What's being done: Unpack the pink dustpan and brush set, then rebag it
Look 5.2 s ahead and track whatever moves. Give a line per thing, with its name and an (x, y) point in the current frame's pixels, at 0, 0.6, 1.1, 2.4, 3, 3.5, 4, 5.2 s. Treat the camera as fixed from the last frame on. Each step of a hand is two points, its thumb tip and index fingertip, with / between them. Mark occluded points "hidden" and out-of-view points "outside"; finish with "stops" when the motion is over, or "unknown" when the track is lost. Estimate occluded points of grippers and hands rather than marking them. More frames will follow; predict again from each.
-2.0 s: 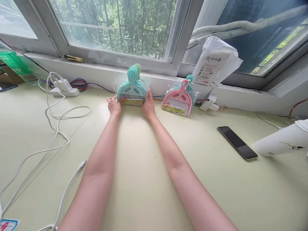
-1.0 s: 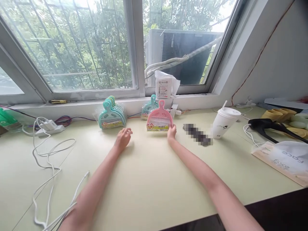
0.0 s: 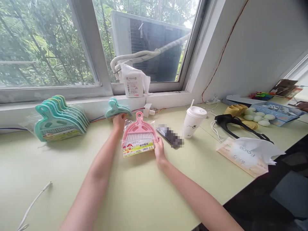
pink dustpan and brush set: (139, 134) (139, 134) (117, 148) (106, 165) (120, 151) (104, 159) (113, 166) (133, 182)
clear plastic bag: (139, 136) (138, 136) (116, 146) (97, 146) (36, 185) stops
left hand: (125, 116)/(127, 115) (122, 115)/(126, 117) (110, 150)/(112, 142) (73, 164)/(80, 162) (44, 172)/(38, 163) (99, 183)/(96, 163) (101, 172)/(102, 156) (118, 183)/(114, 193)
right hand: (153, 138)/(154, 140) (153, 138)/(153, 140) (137, 145)/(140, 141) (119, 163)/(124, 156) (131, 153)/(134, 151) (108, 170)/(107, 157) (114, 168)/(116, 163) (125, 173)/(129, 169)

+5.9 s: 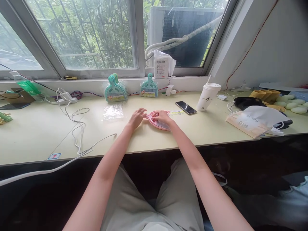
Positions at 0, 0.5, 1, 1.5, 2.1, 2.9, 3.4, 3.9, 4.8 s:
pink dustpan and brush set: (157, 121) (158, 121) (156, 120) (145, 114) (139, 110) (137, 107) (138, 108) (140, 112) (141, 115)
clear plastic bag: (114, 112) (114, 112) (114, 112) (114, 112) (114, 112) (114, 112) (114, 112) (123, 111) (121, 110)
colorful paper label: (176, 113) (176, 113) (176, 113) (176, 113) (158, 108) (138, 116) (140, 118) (142, 119) (145, 120)
left hand: (144, 116)/(147, 117) (143, 117)/(149, 119) (143, 119)/(149, 120) (143, 111)/(146, 111) (138, 113)/(137, 109) (139, 115)/(138, 106) (137, 109)/(136, 105) (131, 117)/(134, 117) (125, 113)/(128, 108)
right hand: (152, 118)/(153, 120) (152, 119)/(154, 119) (153, 120)/(153, 119) (142, 108)/(144, 103) (159, 104)/(159, 103) (145, 111)/(146, 107) (144, 112)/(146, 110) (147, 115)/(147, 112) (148, 117)/(147, 114)

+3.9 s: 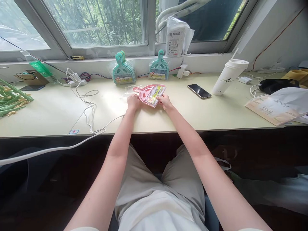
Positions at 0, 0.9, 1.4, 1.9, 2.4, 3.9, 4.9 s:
pink dustpan and brush set: (149, 94) (149, 97) (151, 89) (152, 86) (152, 86) (156, 81) (154, 85)
clear plastic bag: (131, 93) (129, 91) (137, 78) (133, 76) (137, 78) (155, 83) (153, 87)
colorful paper label: (154, 94) (155, 97) (157, 90) (158, 88) (158, 89) (162, 85) (158, 90)
left hand: (139, 99)/(141, 100) (133, 94)/(136, 90) (143, 89)/(142, 83) (137, 86)/(134, 81) (142, 89)/(139, 83) (155, 95)/(159, 92) (152, 94)/(153, 91)
right hand: (156, 98)/(156, 94) (156, 100)/(156, 96) (155, 94)/(158, 91) (157, 91)/(160, 89) (156, 91)/(159, 89) (160, 89)/(162, 87) (159, 92)/(160, 90)

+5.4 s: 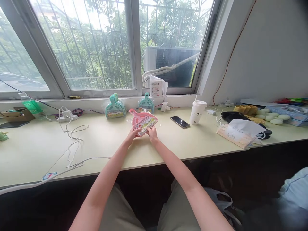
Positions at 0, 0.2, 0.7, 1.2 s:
pink dustpan and brush set: (142, 121) (141, 123) (134, 126) (141, 129)
clear plastic bag: (142, 122) (141, 125) (134, 128) (141, 130)
colorful paper label: (147, 125) (145, 128) (136, 131) (142, 135)
left hand: (142, 129)/(142, 126) (140, 130)/(140, 126) (132, 131)/(133, 128) (139, 134)/(138, 133)

